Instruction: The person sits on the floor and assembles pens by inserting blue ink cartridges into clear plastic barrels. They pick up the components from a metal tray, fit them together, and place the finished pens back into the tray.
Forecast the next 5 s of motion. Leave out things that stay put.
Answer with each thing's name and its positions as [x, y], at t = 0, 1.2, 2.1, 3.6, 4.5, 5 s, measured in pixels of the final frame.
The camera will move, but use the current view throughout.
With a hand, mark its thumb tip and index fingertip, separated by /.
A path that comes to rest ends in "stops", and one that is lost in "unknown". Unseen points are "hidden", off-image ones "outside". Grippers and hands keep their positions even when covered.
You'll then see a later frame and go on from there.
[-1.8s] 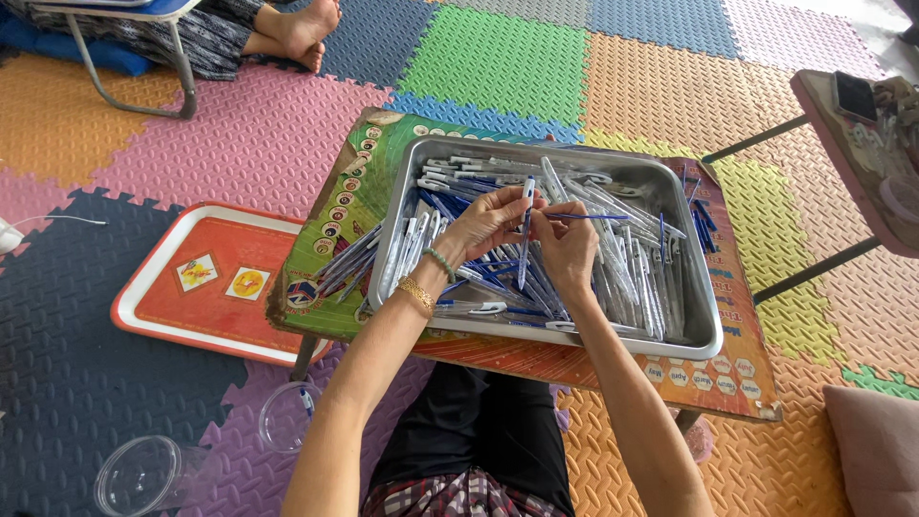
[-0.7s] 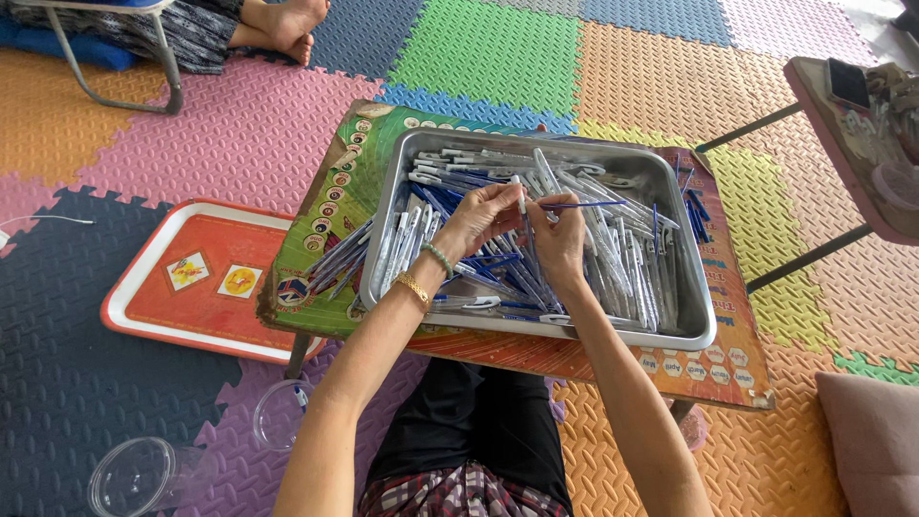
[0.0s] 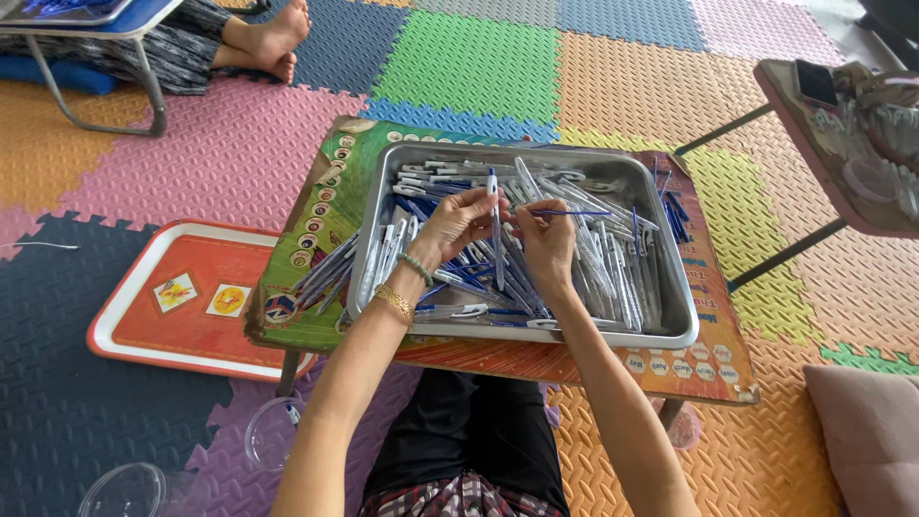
blue ink cartridge: [566, 213] [548, 214] [555, 214] [549, 212] [532, 219] [554, 212]
clear pen barrel with white clip: [497, 228] [500, 241] [506, 232] [497, 249] [502, 250] [508, 237]
left hand: [498, 195]/[503, 188] [504, 204]/[505, 205] [496, 183]/[498, 192] [505, 193]/[506, 189] [423, 158]/[432, 169] [510, 205]/[503, 203]
right hand: [517, 209]/[527, 205] [504, 218]/[514, 212] [510, 219]/[516, 215] [504, 224]/[510, 217] [497, 235]/[502, 228] [494, 231]/[506, 224]

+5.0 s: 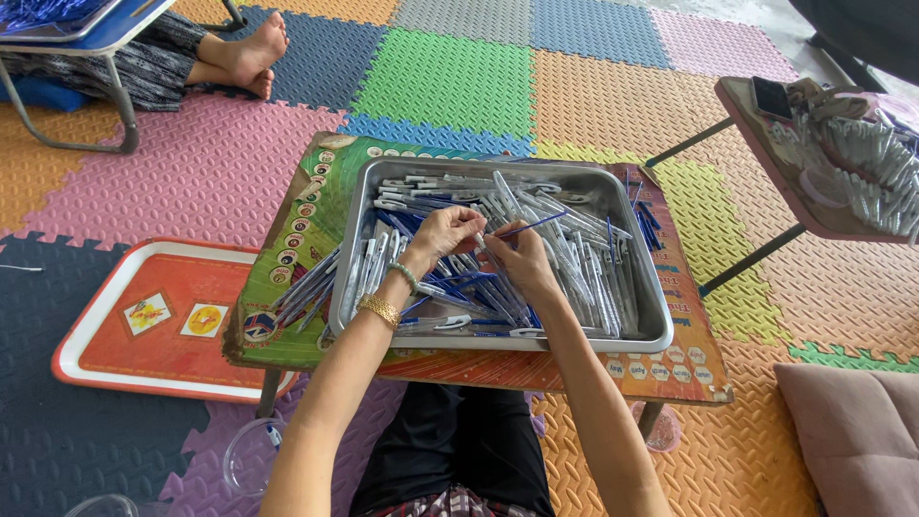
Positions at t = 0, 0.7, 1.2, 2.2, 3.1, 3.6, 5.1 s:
blue ink cartridge: [530, 225] [538, 233] [535, 233] [536, 230] [505, 242] [493, 249] [485, 254]
clear pen barrel with white clip: [487, 250] [499, 234] [504, 253] [508, 259] [448, 299] stops
left hand: [488, 219]/[482, 217] [482, 215]/[481, 221] [452, 205]/[448, 205] [449, 199]/[451, 203] [460, 211]/[461, 212] [328, 229]/[332, 221] [322, 258]/[314, 258]
right hand: [473, 244]/[485, 238] [502, 221]/[504, 219] [496, 227]/[500, 228] [493, 233]/[499, 236] [464, 262]/[464, 264] [463, 272]/[462, 271] [466, 272]/[469, 273]

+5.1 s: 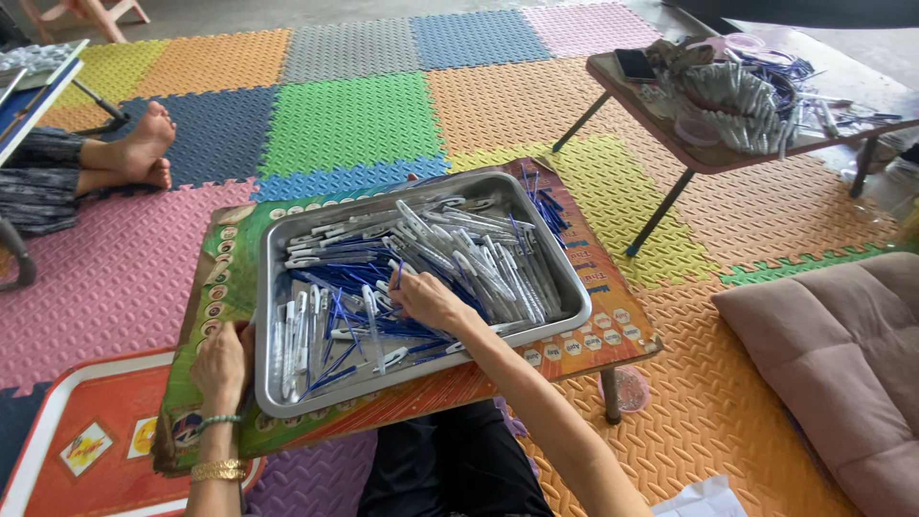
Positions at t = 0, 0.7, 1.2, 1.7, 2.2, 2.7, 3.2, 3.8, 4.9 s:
blue ink cartridge: [401, 274] [393, 274] [392, 278] [395, 277] [447, 235] [444, 234] [442, 233] [443, 231] [432, 239]
clear pen barrel with white clip: hidden hidden [188, 306] [384, 246] [383, 253] [391, 258] [393, 267] [401, 270] [407, 274]
left hand: [250, 327]/[243, 329] [228, 330]/[230, 326] [184, 292]/[187, 274] [396, 216]/[405, 222] [385, 232]/[390, 232] [392, 233]/[397, 231] [397, 237]/[402, 235] [400, 239]/[405, 236] [404, 241]/[409, 240]
right hand: [388, 297]/[391, 297] [388, 292]/[391, 291] [387, 292]/[390, 294] [386, 295]/[395, 295] [418, 242]/[418, 237] [405, 241]/[408, 238] [402, 244]/[408, 238] [399, 247]/[407, 241] [406, 251]/[413, 242]

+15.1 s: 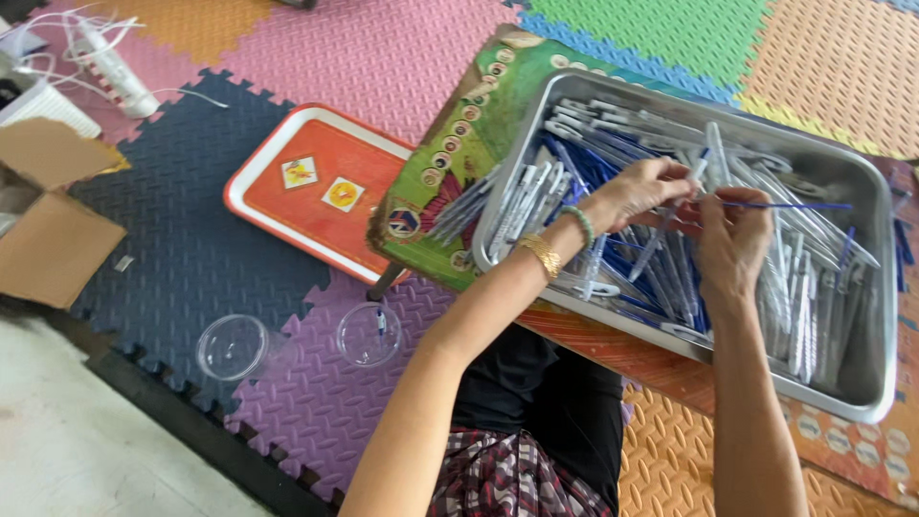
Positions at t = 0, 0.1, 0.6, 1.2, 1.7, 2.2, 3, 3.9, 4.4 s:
blue ink cartridge: [783, 205] [781, 204] [769, 202] [767, 209] [754, 207] [749, 206] [764, 209] [739, 203] [796, 207]
clear pen barrel with white clip: [666, 223] [667, 215] [661, 215] [664, 213] [662, 214] [660, 218] [677, 215] [669, 252] [715, 243]
left hand: [699, 190]/[699, 184] [700, 183]/[697, 182] [694, 185]/[694, 171] [687, 178]/[689, 158] [683, 181]/[692, 163] [689, 185]/[687, 164] [680, 159]/[674, 166] [586, 100]/[594, 107] [657, 115]/[648, 147]
right hand: [708, 196]/[721, 191] [704, 194]/[718, 188] [700, 195]/[711, 192] [696, 191]/[710, 191] [689, 193]/[701, 193] [685, 197]/[696, 193] [679, 198]/[695, 198] [669, 222]/[678, 216] [720, 226]/[728, 219]

